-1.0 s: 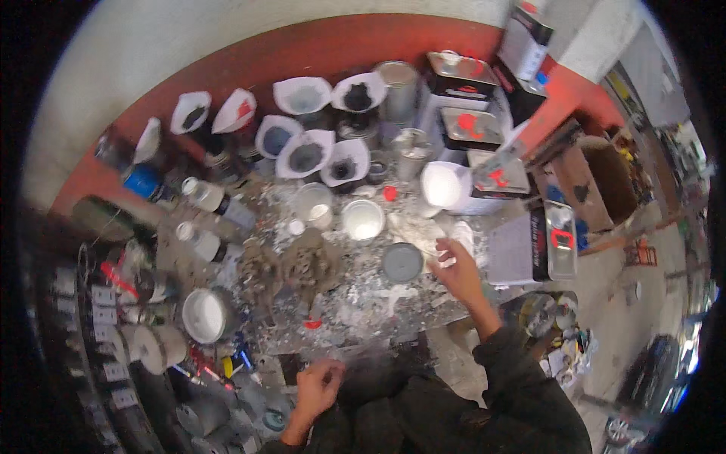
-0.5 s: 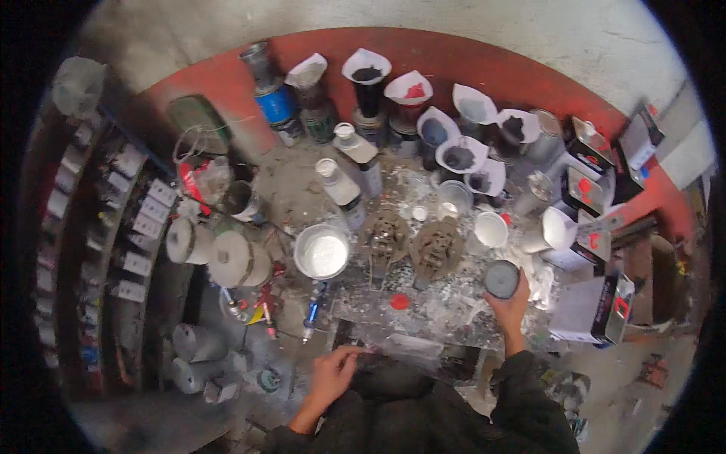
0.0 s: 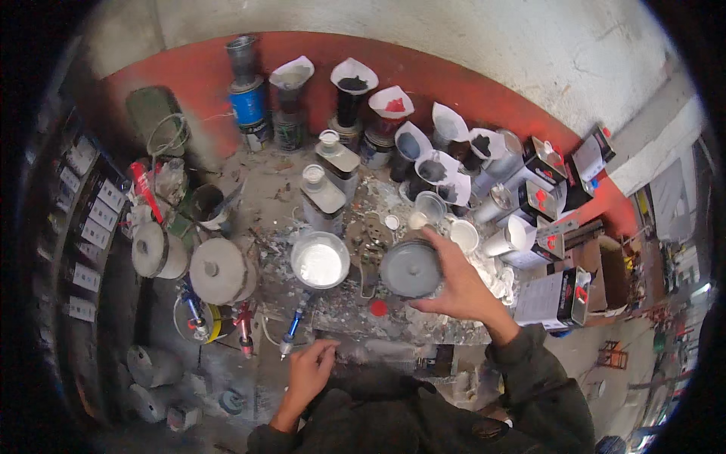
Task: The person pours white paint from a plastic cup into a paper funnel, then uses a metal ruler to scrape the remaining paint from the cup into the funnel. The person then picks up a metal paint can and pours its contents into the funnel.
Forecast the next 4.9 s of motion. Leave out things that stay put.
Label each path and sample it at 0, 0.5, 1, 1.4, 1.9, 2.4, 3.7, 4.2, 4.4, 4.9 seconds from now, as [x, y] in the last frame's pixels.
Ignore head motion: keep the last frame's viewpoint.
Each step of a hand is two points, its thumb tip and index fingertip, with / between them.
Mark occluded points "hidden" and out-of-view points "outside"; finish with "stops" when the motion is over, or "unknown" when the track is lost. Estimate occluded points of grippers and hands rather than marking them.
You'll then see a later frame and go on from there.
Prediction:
grey round plastic lid: [411, 270] [323, 262] [324, 266] [318, 264] [316, 266] [302, 305] [237, 355] [333, 332] [363, 308] [400, 301]
blue spray gun with grey cup: [313, 281] [313, 281] [313, 281] [317, 279] [330, 277] [306, 315] [314, 371] [423, 360] [421, 349] [462, 354]
white cloth rag: [487, 272] [487, 272] [487, 272] [487, 272] [487, 272] [487, 272] [471, 272] [512, 340] [514, 364] [506, 337]
left hand: [332, 350]/[335, 343] [319, 341]/[321, 334] [309, 333]/[307, 326] [325, 326]/[309, 308] [333, 310]/[321, 297] [317, 329]/[308, 314] [308, 387]/[293, 375] [388, 380]/[382, 384] [397, 372]/[387, 363] [421, 375]/[414, 382]
right hand: [419, 302]/[431, 229] [352, 290]/[317, 223] [362, 268]/[304, 272] [362, 282]/[296, 251] [338, 292]/[305, 227] [333, 337]/[273, 274] [476, 285]/[481, 276] [513, 339]/[513, 334] [501, 381]/[522, 349] [508, 337]/[504, 279]

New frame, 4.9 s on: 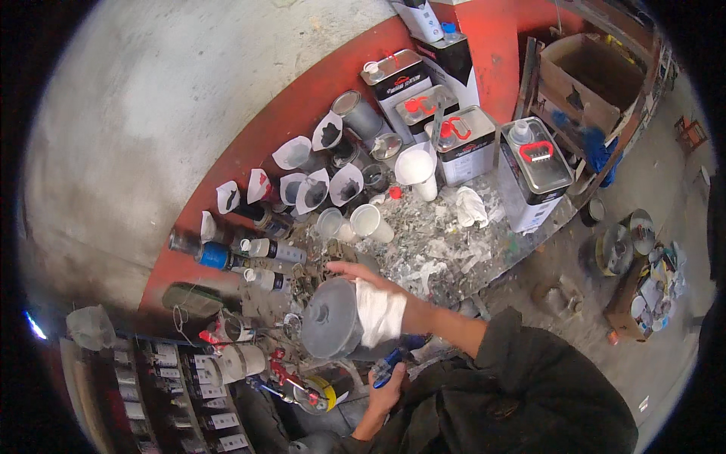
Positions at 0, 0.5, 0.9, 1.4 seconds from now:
grey round plastic lid: [330, 318] [317, 339] [342, 296] [317, 291]
blue spray gun with grey cup: [374, 340] [372, 360] [380, 325] [348, 324]
white cloth rag: [380, 312] [378, 331] [413, 286] [443, 304]
left hand: [401, 361]/[402, 369] [392, 380]/[397, 377] [399, 346]/[397, 344] [369, 340]/[366, 340]
right hand: [352, 321]/[331, 268] [351, 314]/[334, 331] [398, 291]/[385, 287] [453, 290]/[436, 287]

